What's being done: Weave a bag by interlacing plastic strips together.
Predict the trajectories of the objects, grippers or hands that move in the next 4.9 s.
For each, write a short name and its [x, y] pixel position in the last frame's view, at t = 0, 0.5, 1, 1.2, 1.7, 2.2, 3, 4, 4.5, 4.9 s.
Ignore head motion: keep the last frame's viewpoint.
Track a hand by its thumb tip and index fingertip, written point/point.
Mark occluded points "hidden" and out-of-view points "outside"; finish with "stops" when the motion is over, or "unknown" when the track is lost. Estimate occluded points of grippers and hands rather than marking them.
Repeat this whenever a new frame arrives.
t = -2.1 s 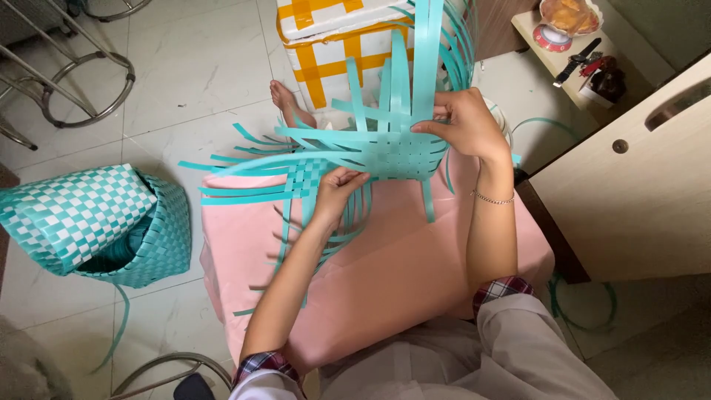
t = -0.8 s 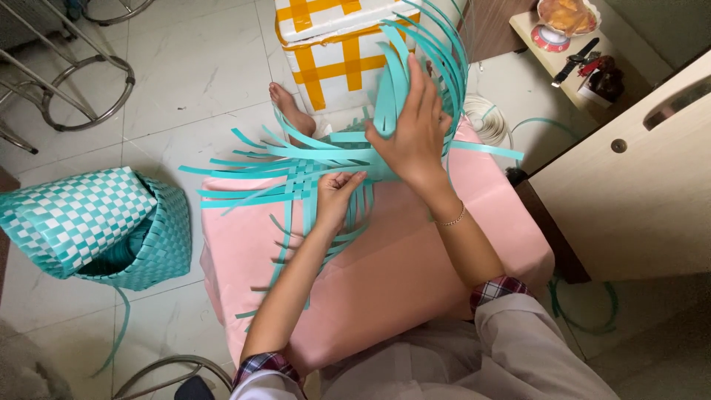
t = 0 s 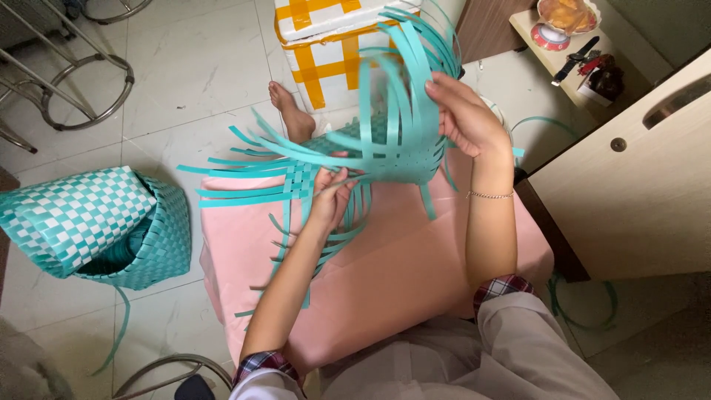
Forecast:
left hand: [346, 169]/[347, 156] [350, 178]/[345, 159] [357, 176]/[356, 168] [343, 165]/[345, 159] [344, 179]/[353, 172] [375, 179]/[372, 174] [361, 171]/[356, 169] [354, 173]/[350, 185] [347, 167]/[333, 189] [345, 165]/[335, 185]
right hand: [430, 85]/[430, 76] [417, 151]/[380, 134] [385, 166]/[368, 164] [382, 156]/[380, 141] [390, 108]/[395, 94] [402, 94]/[401, 77] [397, 95]/[393, 77] [374, 133]/[369, 101] [419, 111]/[435, 42] [439, 99]/[453, 43]

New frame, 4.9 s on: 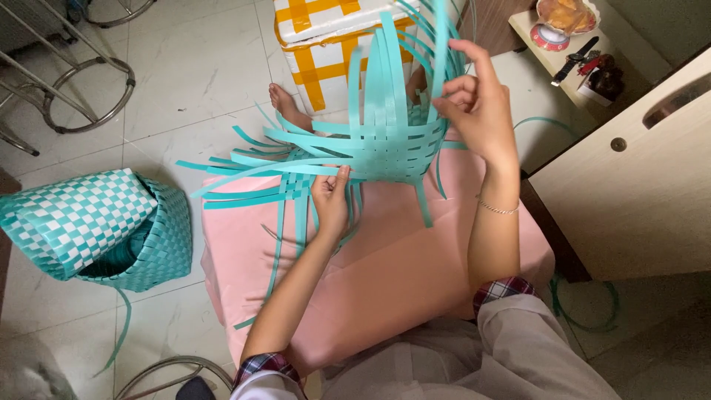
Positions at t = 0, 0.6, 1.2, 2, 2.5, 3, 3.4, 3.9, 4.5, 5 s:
left hand: [344, 168]/[334, 188] [342, 166]/[337, 183] [345, 167]/[343, 181] [345, 166]/[344, 180] [346, 167]/[337, 187] [345, 166]/[341, 184] [350, 170]/[338, 192] [344, 167]/[337, 189] [355, 173]/[342, 199] [357, 177]/[362, 180]
right hand: [436, 102]/[450, 47] [418, 106]/[426, 107] [390, 105]/[396, 108] [409, 107]/[423, 105] [384, 112]/[388, 117] [398, 109]/[415, 117] [384, 113]/[391, 115] [395, 111]/[399, 121] [363, 123]/[367, 124] [361, 127]/[377, 127]

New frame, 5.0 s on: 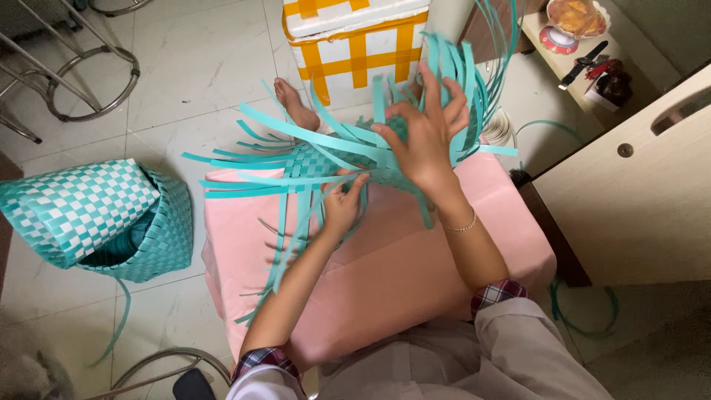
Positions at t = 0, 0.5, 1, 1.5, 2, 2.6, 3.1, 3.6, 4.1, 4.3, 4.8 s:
partly woven teal plastic-strip bag: [372, 153] [378, 154] [375, 153] [370, 151] [366, 154] [360, 153] [343, 171] [327, 203] [340, 199] stops
left hand: [365, 173]/[370, 176] [356, 166]/[353, 183] [353, 175]/[329, 141] [327, 155]/[308, 143] [324, 153]/[297, 137] [315, 146]/[258, 127] [287, 167]/[205, 137] [282, 215]/[193, 200] [350, 184]/[310, 133] [340, 180]/[297, 129] [346, 192]/[306, 143]
right hand: [373, 122]/[388, 123] [388, 116]/[408, 117] [399, 105]/[438, 62] [433, 143]/[422, 104] [419, 161]/[420, 130] [402, 155]/[410, 128] [376, 150]/[387, 91] [378, 219]/[436, 179] [379, 177]/[379, 154] [384, 177]/[392, 142] [355, 168]/[371, 111]

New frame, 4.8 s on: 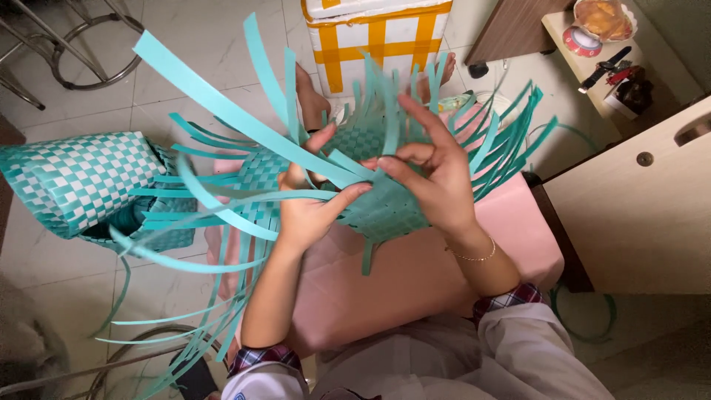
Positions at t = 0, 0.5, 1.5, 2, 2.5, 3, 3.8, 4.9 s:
partly woven teal plastic-strip bag: [367, 189] [366, 181] [357, 176] [373, 173] [402, 163] [385, 167] [383, 179] [388, 182]
left hand: [371, 183]/[334, 128] [352, 176]/[312, 133] [370, 180]/[370, 180] [377, 249]/[385, 246] [354, 181]/[344, 162] [359, 163]/[347, 150] [386, 171]/[374, 149] [370, 161]/[364, 155]
right hand: [382, 158]/[403, 99] [413, 142]/[484, 94] [361, 210]/[369, 198] [361, 175]/[373, 151] [412, 145]/[422, 125] [399, 155]/[399, 127] [397, 162]/[427, 154] [384, 165]/[392, 158]

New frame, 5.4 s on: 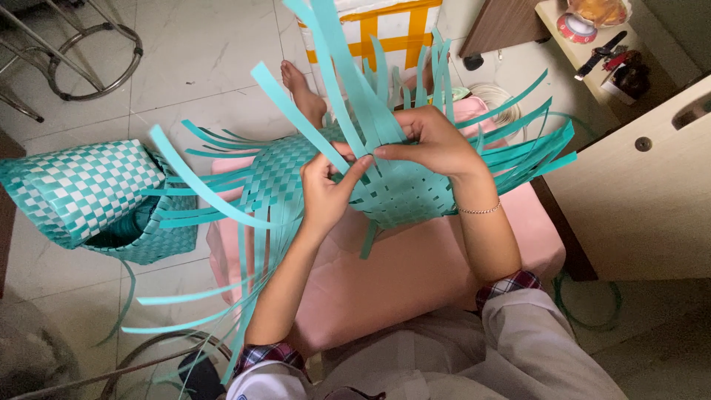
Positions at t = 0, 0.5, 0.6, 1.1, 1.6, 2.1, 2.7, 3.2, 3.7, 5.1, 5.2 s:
left hand: [369, 159]/[357, 157] [368, 161]/[360, 161] [370, 160]/[359, 159] [358, 159]/[354, 167] [350, 155]/[349, 151] [357, 158]/[351, 154] [357, 154]/[352, 156] [346, 151]/[341, 158] [366, 163]/[358, 171] [351, 163]/[344, 125] [379, 182]/[374, 150]
right hand: [372, 154]/[368, 144] [387, 149]/[394, 146] [390, 148]/[395, 148] [385, 155]/[390, 139] [378, 155]/[379, 135] [371, 161]/[370, 142] [372, 156]/[383, 141] [392, 145]/[391, 128] [372, 148]/[369, 107] [399, 128]/[400, 114] [394, 133]/[394, 121]

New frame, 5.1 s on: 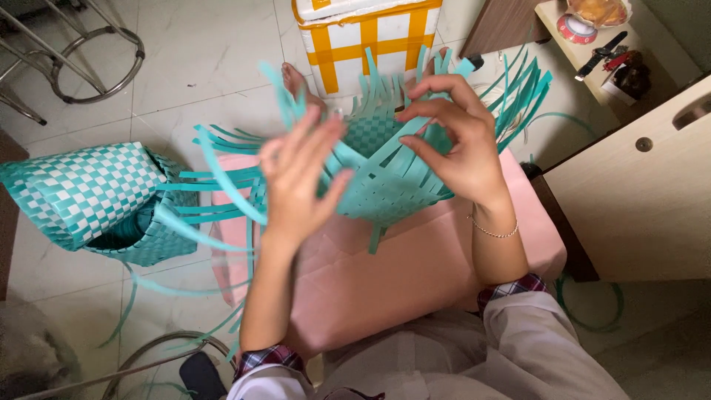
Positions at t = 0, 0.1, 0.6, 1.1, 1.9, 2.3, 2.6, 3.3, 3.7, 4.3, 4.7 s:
partly woven teal plastic-strip bag: [375, 173] [379, 171] [360, 164] [367, 165] [373, 163] [380, 159] [381, 155] [383, 146] stops
left hand: [351, 166]/[344, 128] [379, 185]/[374, 153] [336, 147]/[325, 147] [348, 172]/[329, 175] [375, 188]/[357, 181] [332, 180]/[324, 159] [327, 162]/[299, 122] [290, 133]/[237, 113] [357, 151]/[337, 161] [321, 131]/[322, 129] [347, 143]/[327, 127]
right hand: [398, 131]/[399, 117] [393, 137]/[394, 125] [415, 116]/[416, 95] [413, 131]/[418, 117] [408, 132]/[373, 111] [442, 78]/[427, 81] [461, 61]/[447, 59] [465, 60]/[451, 62] [468, 61]/[453, 63] [477, 65]/[456, 67] [465, 72]/[445, 71]

